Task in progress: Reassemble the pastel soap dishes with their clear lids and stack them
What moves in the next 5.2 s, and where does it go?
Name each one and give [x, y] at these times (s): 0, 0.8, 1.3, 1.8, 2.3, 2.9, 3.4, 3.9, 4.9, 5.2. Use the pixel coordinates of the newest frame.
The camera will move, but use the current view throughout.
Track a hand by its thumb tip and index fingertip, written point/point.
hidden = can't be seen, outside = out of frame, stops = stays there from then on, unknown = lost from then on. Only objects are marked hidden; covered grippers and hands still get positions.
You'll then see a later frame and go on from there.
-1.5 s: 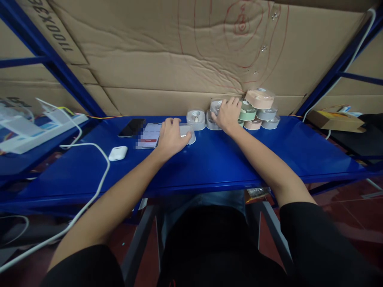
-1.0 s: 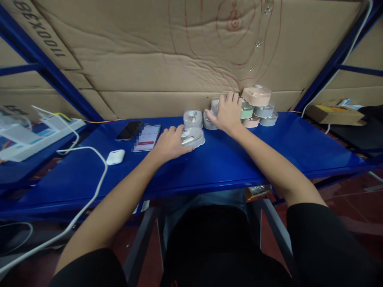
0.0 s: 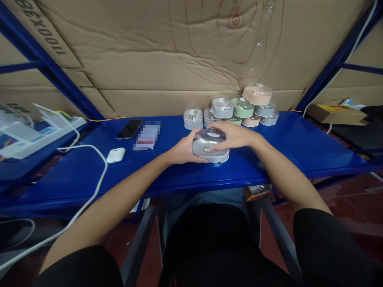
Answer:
gray slotted soap dish insert: [211, 149] [191, 126] [189, 134] [190, 134] [210, 146] [213, 146] [213, 146] [212, 146] [210, 148] [204, 140]
clear soap dish lid: [210, 136] [232, 125] [233, 136] [232, 136] [233, 134] [233, 125] [216, 138] [212, 141] [209, 144] [204, 134]
left hand: [208, 162]/[207, 128] [193, 133]/[188, 133] [191, 144]/[184, 141] [190, 145]/[185, 139] [206, 160]/[206, 147] [207, 160]/[209, 133] [210, 160]/[211, 132] [212, 162]/[210, 132] [208, 162]/[206, 129] [202, 154]/[198, 122]
right hand: [209, 151]/[205, 131] [226, 137]/[227, 126] [233, 148]/[228, 130] [233, 149]/[227, 129] [230, 145]/[229, 129] [227, 138]/[226, 120] [219, 153]/[207, 130] [214, 157]/[200, 134] unknown

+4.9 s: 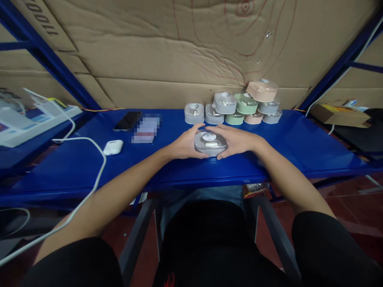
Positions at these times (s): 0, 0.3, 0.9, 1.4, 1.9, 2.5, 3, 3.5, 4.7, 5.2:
gray slotted soap dish insert: [210, 144] [205, 136] [235, 84] [234, 90] [239, 91] stops
clear soap dish lid: [210, 140] [205, 129] [235, 79] [235, 84] [239, 85] stops
gray slotted soap dish insert: [194, 114] [194, 114] [194, 114] [194, 114] [192, 116] [201, 136] [208, 141] [212, 138] [201, 125] [209, 139]
clear soap dish lid: [194, 108] [194, 108] [194, 108] [194, 108] [191, 110] [200, 129] [217, 125] [235, 122] [235, 119] [235, 119]
left hand: [208, 158]/[207, 125] [202, 150]/[199, 117] [197, 129]/[190, 111] [198, 129]/[193, 110] [198, 125]/[194, 112] [196, 148]/[197, 121] [201, 154]/[207, 128] [204, 144]/[206, 140] [195, 139]/[194, 131] [199, 152]/[204, 139]

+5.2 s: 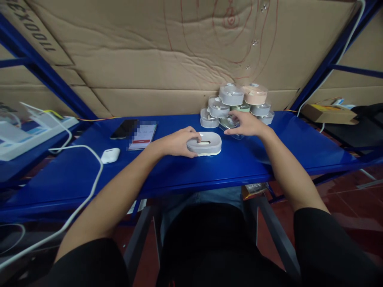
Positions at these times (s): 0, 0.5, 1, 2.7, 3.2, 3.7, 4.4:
gray soap dish with clear lid: [218, 108] [218, 108] [218, 108] [218, 108] [195, 110] [178, 110] [178, 110]
gray soap dish with clear lid: [209, 120] [209, 120] [209, 120] [209, 120] [186, 121] [173, 121] [167, 118]
green soap dish with clear lid: [229, 122] [229, 122] [229, 122] [229, 122] [207, 123] [192, 124] [192, 124]
peach soap dish with clear lid: [246, 121] [246, 121] [246, 121] [246, 121] [226, 122] [212, 123] [212, 122]
gray soap dish with clear lid: [266, 119] [266, 119] [266, 119] [266, 119] [244, 120] [231, 121] [230, 121]
green soap dish with clear lid: [240, 108] [240, 108] [240, 108] [240, 108] [216, 111] [202, 112] [201, 112]
gray soap dish with clear lid: [261, 109] [261, 109] [261, 109] [261, 109] [238, 111] [223, 111] [222, 111]
gray slotted soap dish insert: [232, 96] [232, 96] [232, 96] [232, 96] [206, 97] [189, 97] [189, 97]
clear soap dish lid: [231, 89] [231, 89] [231, 89] [231, 89] [205, 91] [187, 91] [188, 90]
gray slotted soap dish insert: [205, 143] [214, 145] [210, 144] [246, 81] [221, 81] [202, 82] [200, 79]
clear soap dish lid: [229, 122] [213, 138] [210, 138] [246, 74] [221, 74] [202, 75] [199, 72]
cream soap dish base: [208, 153] [220, 155] hidden hidden hidden hidden hidden
peach slotted soap dish insert: [255, 96] [255, 96] [255, 96] [255, 96] [231, 98] [215, 97] hidden
clear soap dish lid: [255, 89] [255, 89] [255, 89] [255, 89] [234, 92] [217, 91] hidden
left hand: [196, 156]/[201, 143] [209, 158]/[208, 125] [204, 156]/[206, 127] [196, 133]/[191, 116] [186, 130]/[180, 118] [178, 127]/[169, 119] [181, 113]/[174, 109]
right hand: [223, 134]/[224, 116] [214, 152]/[204, 130] [215, 157]/[202, 130] unknown

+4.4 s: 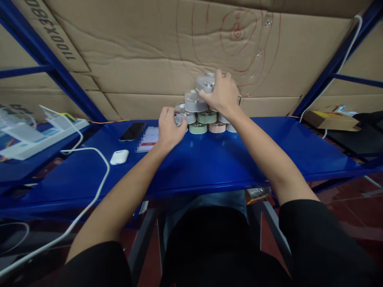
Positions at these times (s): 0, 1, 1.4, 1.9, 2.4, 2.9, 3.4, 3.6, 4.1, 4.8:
gray slotted soap dish insert: [206, 85] [217, 148] [215, 146] [198, 131] [185, 141] [186, 144] [186, 144] [186, 144] [196, 131] [223, 150]
clear soap dish lid: [206, 79] [220, 139] [240, 128] [240, 138] [242, 139] [239, 139] [239, 139] [239, 139] [240, 137] [244, 137]
left hand: [188, 117]/[180, 113] [214, 160]/[214, 128] [212, 155]/[216, 149] [197, 135]/[192, 137] [182, 149]/[175, 143] [193, 144]/[183, 139] [195, 135]/[190, 134] [195, 143]/[191, 132] [198, 143]/[195, 120] [218, 162]/[223, 141]
right hand: [197, 90]/[209, 76] [218, 153]/[211, 131] [236, 138]/[236, 129] [243, 151]/[233, 135] [235, 136]/[237, 133] [224, 108]/[234, 98] [209, 103]/[223, 94] [215, 99]/[229, 93] [241, 149]/[234, 133] [243, 148]/[239, 138]

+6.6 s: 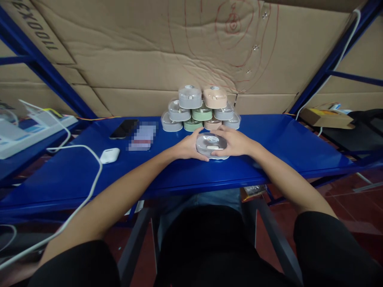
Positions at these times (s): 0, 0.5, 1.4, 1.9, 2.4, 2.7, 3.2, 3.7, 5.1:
gray slotted soap dish insert: [212, 146] [217, 147] [247, 119] stops
clear soap dish lid: [212, 141] [218, 142] [247, 115] stops
peach slotted soap dish insert: [215, 98] [215, 98] [215, 98] [215, 98] [213, 98] [222, 97] [209, 145] [208, 145] [181, 136]
clear soap dish lid: [215, 91] [215, 91] [215, 91] [215, 91] [214, 91] [224, 91] [211, 139] [236, 120] [229, 136]
left hand: [210, 162]/[209, 126] [209, 160]/[209, 131] [209, 154]/[209, 133] [209, 155]/[209, 135] [210, 155]/[210, 134] [208, 141]/[204, 122] [211, 155]/[210, 129] [207, 156]/[209, 135] [180, 148]/[170, 146]
right hand: [211, 157]/[205, 134] [220, 157]/[210, 135] [248, 112]/[256, 114] [244, 98]/[251, 96] [205, 97]/[217, 87] [223, 106]/[231, 90] [216, 157]/[202, 133] [226, 132]/[223, 124] [234, 149]/[227, 132]

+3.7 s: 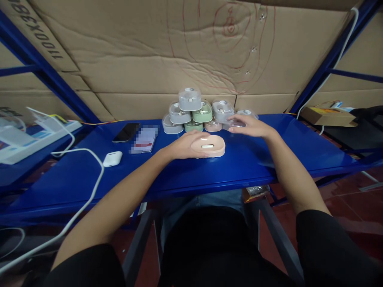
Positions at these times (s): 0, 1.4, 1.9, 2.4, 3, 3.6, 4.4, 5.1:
peach slotted soap dish insert: [208, 146] [182, 138] [198, 143] [184, 137] [187, 140] [190, 132] [216, 148] [216, 146]
clear soap dish lid: [236, 121] [230, 137] [227, 135] [211, 150] [228, 135] [230, 127] [221, 128] [216, 140]
cream soap dish base: hidden [209, 149] [209, 149] [206, 154] [209, 154] [209, 154] [209, 154] [224, 157]
left hand: [208, 157]/[210, 136] [181, 149]/[171, 148] [198, 156]/[186, 154] [184, 149]/[175, 143] [187, 153]/[183, 138] [193, 145]/[188, 129] [212, 161]/[214, 129] [215, 160]/[208, 126]
right hand: [226, 132]/[223, 125] [235, 149]/[228, 133] [225, 156]/[218, 132] [216, 166]/[205, 141] [228, 149]/[225, 133] [224, 140]/[224, 120] [219, 142]/[216, 119] [217, 155]/[207, 128]

